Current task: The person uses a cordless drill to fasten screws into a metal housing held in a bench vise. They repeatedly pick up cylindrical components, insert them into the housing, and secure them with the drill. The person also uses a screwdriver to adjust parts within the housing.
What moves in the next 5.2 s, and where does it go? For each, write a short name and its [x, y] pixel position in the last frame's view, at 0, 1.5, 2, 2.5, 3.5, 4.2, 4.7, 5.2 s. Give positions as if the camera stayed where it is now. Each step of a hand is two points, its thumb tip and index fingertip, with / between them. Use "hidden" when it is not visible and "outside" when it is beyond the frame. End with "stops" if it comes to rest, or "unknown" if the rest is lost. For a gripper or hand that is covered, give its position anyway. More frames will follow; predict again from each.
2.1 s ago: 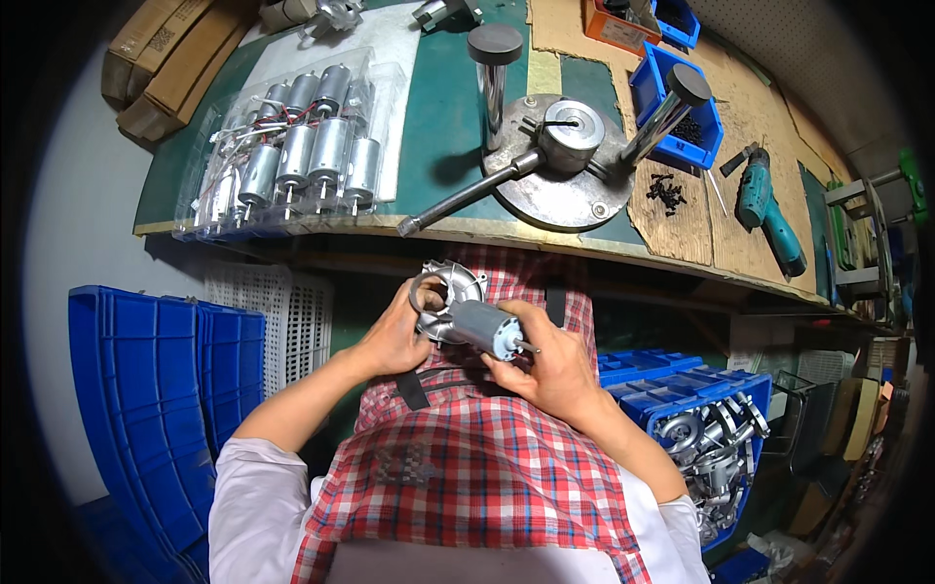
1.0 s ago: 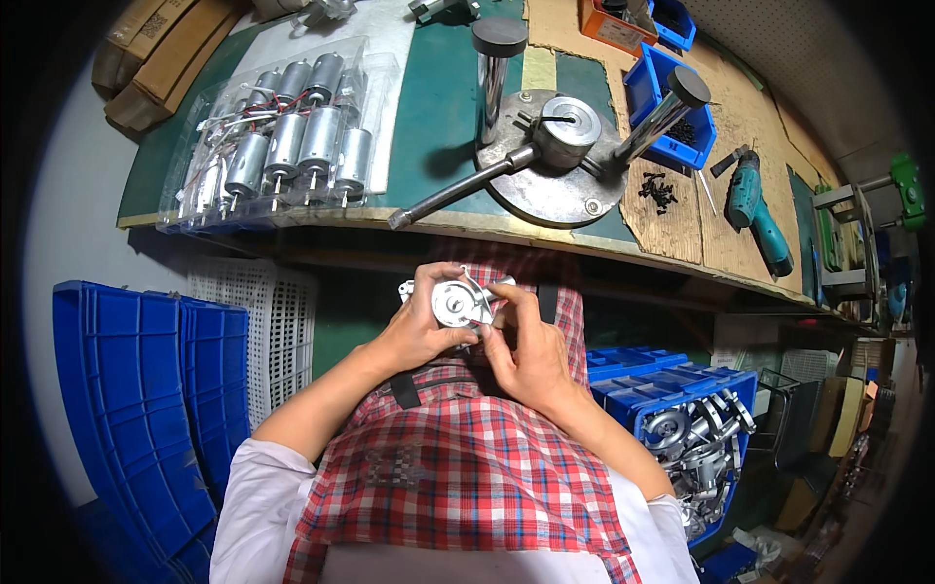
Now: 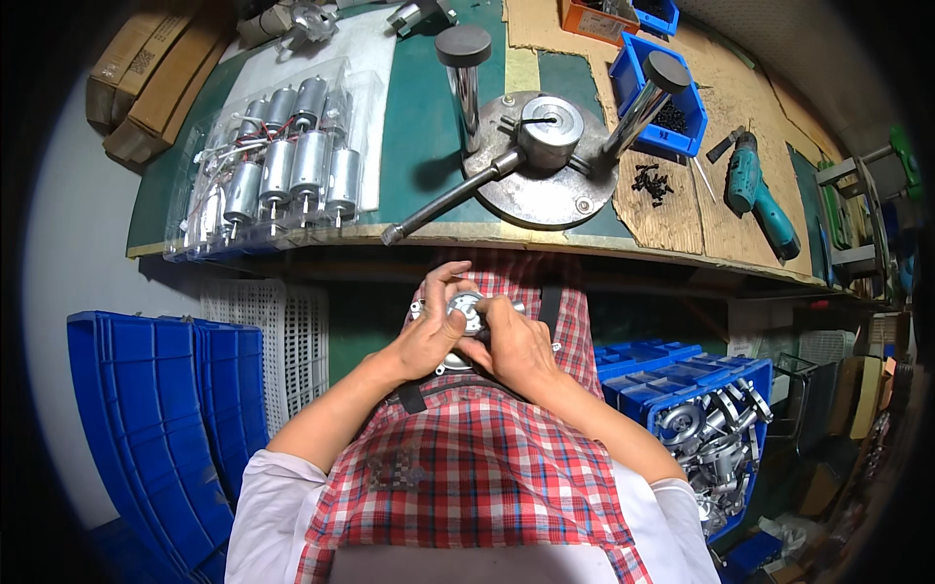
round cast metal housing: [456, 336] [444, 302] [481, 292] [493, 293] [488, 281] [498, 282] [494, 293] [483, 292]
small black screw: hidden hidden [663, 203] [520, 281] [502, 272] hidden hidden [495, 281]
small black screw: hidden hidden hidden hidden [670, 186] [503, 277] [484, 284] [469, 289]
left hand: [469, 321]/[462, 260] [489, 307]/[477, 260] [503, 290]/[489, 248] [507, 308]/[495, 264] [508, 293]/[495, 252] [518, 301]/[501, 264] [508, 302]/[504, 274] [506, 298]/[497, 264]
right hand: [461, 340]/[484, 309] [605, 253]/[604, 241] [655, 210]/[661, 213] [533, 286]/[536, 278] [675, 190]/[679, 186] [514, 284]/[521, 273] [537, 297]/[528, 264] [635, 193]/[643, 189]

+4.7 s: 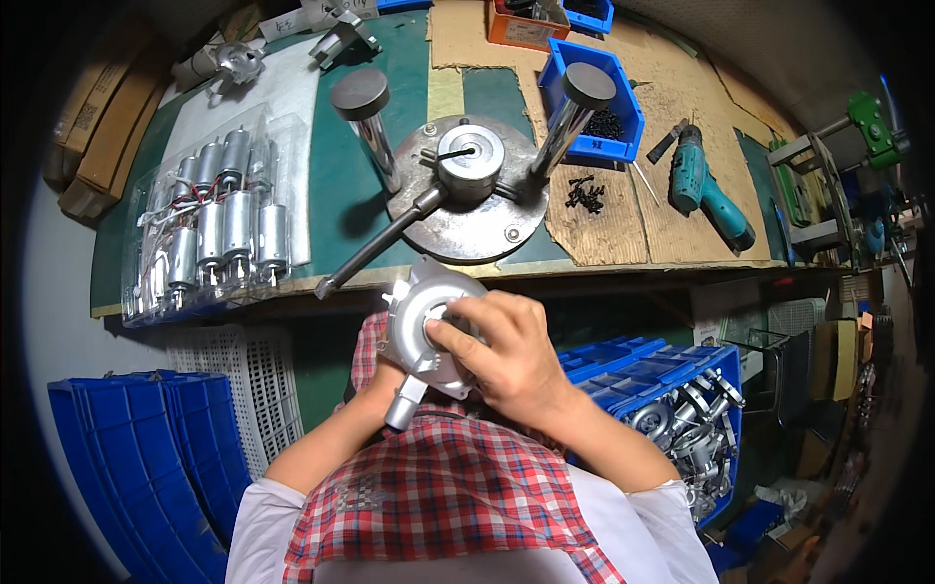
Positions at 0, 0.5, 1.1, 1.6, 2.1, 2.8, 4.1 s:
round cast metal housing: [437, 327] [425, 329] [425, 321] [362, 356] [375, 351] [380, 349] [384, 350]
teal cordless drill: [701, 185] [701, 185] [701, 185] [697, 178] [773, 227] [515, 373] [508, 378]
small black screw: hidden [436, 316] [439, 308] [372, 347] [386, 343] [393, 342] hidden
small black screw: [422, 325] [412, 327] [417, 322] [354, 354] [367, 346] [375, 346] hidden
small black screw: hidden hidden [436, 337] [368, 365] [382, 361] [386, 362] hidden
left hand: [452, 334]/[445, 307] [449, 331]/[436, 298] [443, 341]/[424, 306] [361, 341]/[361, 327] [359, 347]/[357, 328] [373, 355]/[364, 325] [375, 353]/[367, 314]
right hand: [474, 335]/[459, 305] [573, 205]/[581, 201] [450, 345]/[454, 337] [705, 206]/[719, 177] [734, 243]/[736, 218] [514, 417]/[510, 396] [504, 424]/[498, 393]

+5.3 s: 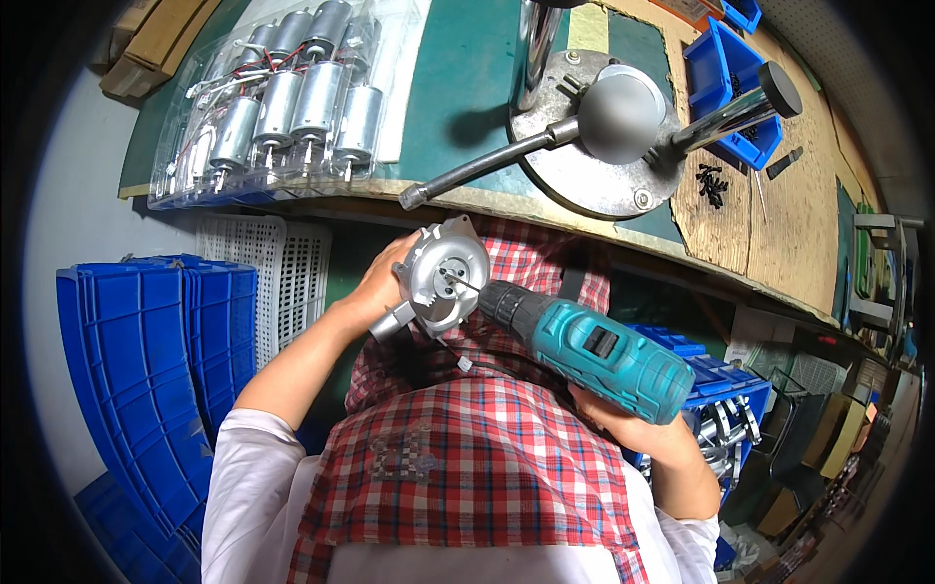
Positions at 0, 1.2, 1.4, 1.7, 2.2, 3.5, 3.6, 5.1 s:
round cast metal housing: [446, 276] [448, 272] [443, 296] [538, 132] [606, 12] [640, 44] [639, 44] [723, 50]
teal cordless drill: [602, 352] [593, 355] [719, 394] [867, 337] [798, 225] [819, 251] [819, 251] [819, 227]
steel vise lever: [485, 164] [485, 164] [485, 164] hidden hidden [484, 221] [485, 222] [697, 226]
left hand: [435, 276]/[435, 237] [436, 271]/[437, 235] [427, 263]/[437, 241] [553, 172]/[576, 119] [620, 57]/[618, 29] [647, 113]/[643, 78] [646, 113]/[643, 78] [559, 159]/[574, 122]
right hand: [573, 404]/[578, 365] [574, 404]/[581, 365] [669, 434]/[699, 373] [830, 322]/[842, 301] [787, 244]/[813, 203] [460, 224]/[455, 220] [462, 225]/[456, 217] [804, 244]/[818, 231]

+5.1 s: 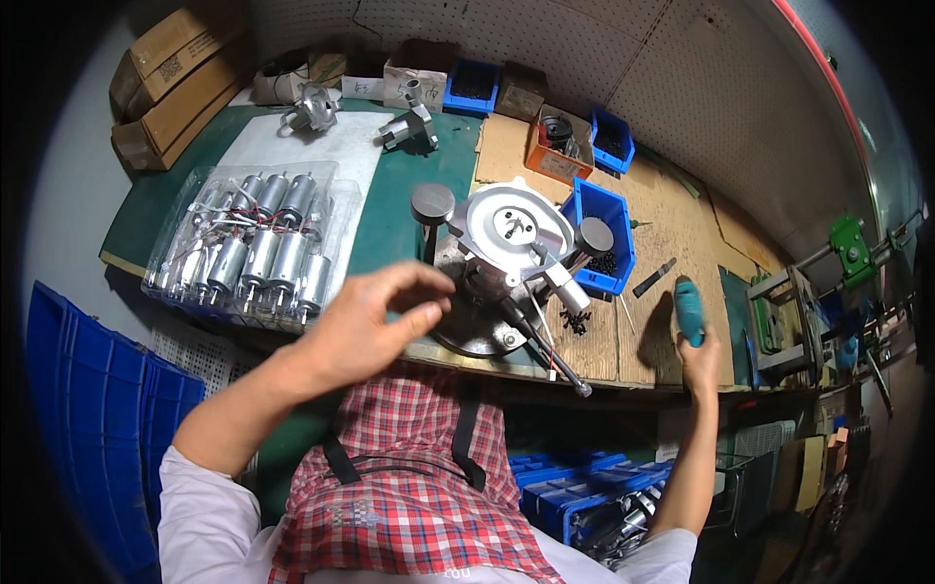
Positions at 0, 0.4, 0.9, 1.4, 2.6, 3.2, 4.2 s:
teal cordless drill: [690, 314] [718, 144] [645, 90] [608, 74] [617, 69] [634, 92] [630, 96]
left hand: [432, 316]/[444, 291] [655, 211]/[661, 125] [636, 181]/[612, 130] [614, 163]/[591, 124] [602, 144]/[577, 86] [620, 178]/[610, 111] [611, 179]/[605, 150]
right hand: [681, 334]/[694, 318] [699, 207]/[708, 140] [658, 165]/[669, 136] [655, 135]/[671, 57] [628, 109]/[640, 13] [663, 127]/[689, 67] [674, 150]/[701, 99]

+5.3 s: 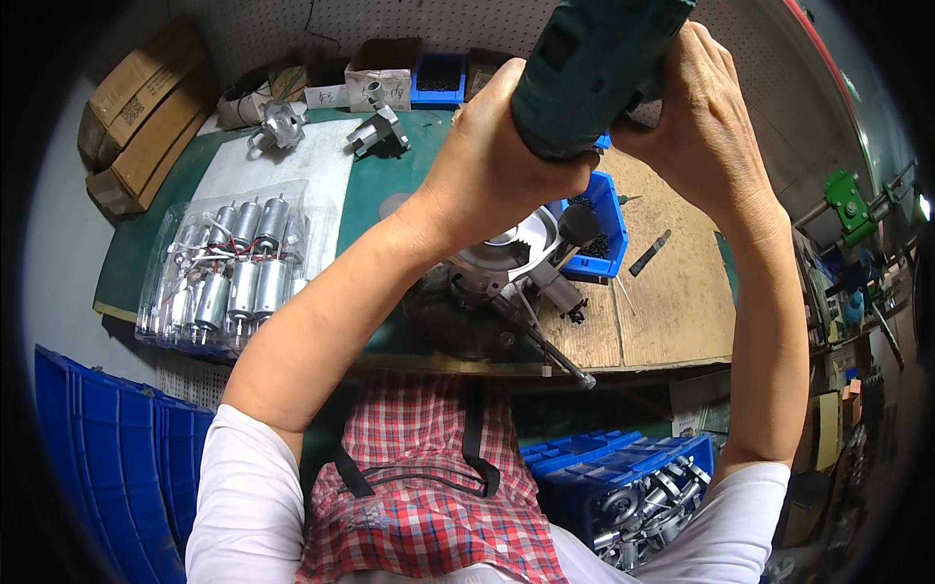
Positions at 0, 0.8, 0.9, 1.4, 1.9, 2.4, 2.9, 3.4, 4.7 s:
teal cordless drill: [596, 70] [551, 79] [546, 81] [576, 69] [572, 76] [591, 80] [725, 76] [709, 267] [685, 299]
steel vise lever: [545, 345] [545, 345] [545, 345] [545, 345] [545, 345] [545, 345] [545, 345] [530, 334] [391, 328]
left hand: [583, 166]/[558, 105] [558, 191]/[556, 161] [563, 191]/[552, 152] [579, 169]/[569, 150] [574, 173]/[560, 139] [579, 184]/[562, 130] [651, 148]/[679, 44] [580, 402]/[614, 378] [490, 295]/[483, 272]
right hand: [630, 121]/[640, 19] [638, 107]/[651, 43] [636, 104]/[645, 40] [640, 109]/[661, 55] [636, 107]/[657, 49] [646, 109]/[670, 52] [733, 171]/[739, 58] [705, 287]/[727, 249] [404, 339]/[404, 282]

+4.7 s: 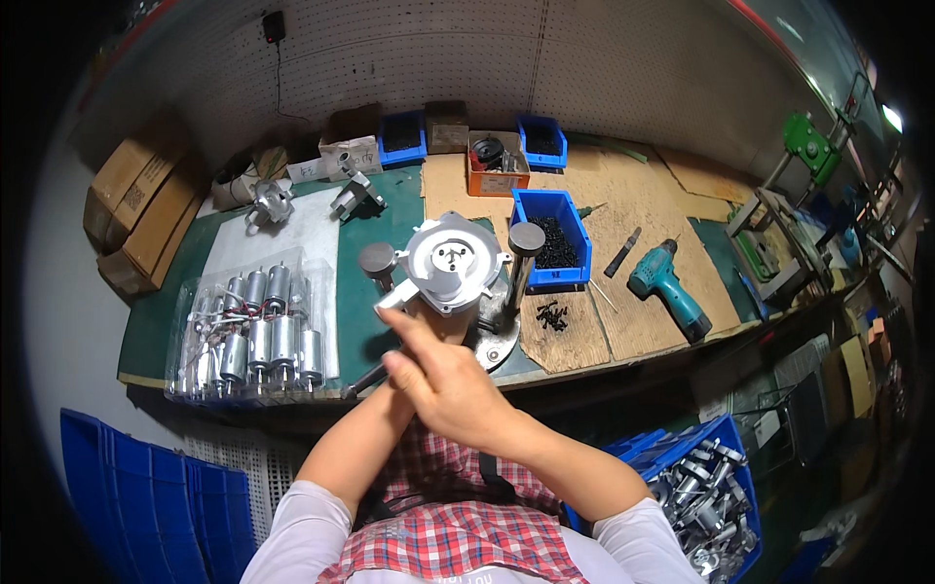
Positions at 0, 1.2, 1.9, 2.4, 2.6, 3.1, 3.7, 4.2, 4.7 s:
round cast metal housing: [451, 261] [454, 262] [610, 410] [746, 551] [712, 564] hidden hidden hidden hidden
silver cylindrical motor: [234, 358] [234, 358] hidden hidden hidden hidden [237, 356] [268, 392] [511, 416]
left hand: [474, 320]/[466, 302] [481, 287]/[464, 265] [536, 444]/[540, 409] [432, 411]/[436, 363] [387, 389]/[390, 341] [256, 319]/[249, 297] [255, 365]/[229, 358] [265, 395]/[281, 367] [329, 166]/[311, 158]
right hand: [393, 358]/[389, 314] [542, 391]/[532, 367] [546, 432]/[560, 391] [727, 555]/[743, 563] [693, 571]/[711, 564] [754, 502]/[761, 497] [606, 427]/[599, 415] [391, 493]/[348, 479] [523, 437]/[525, 399]

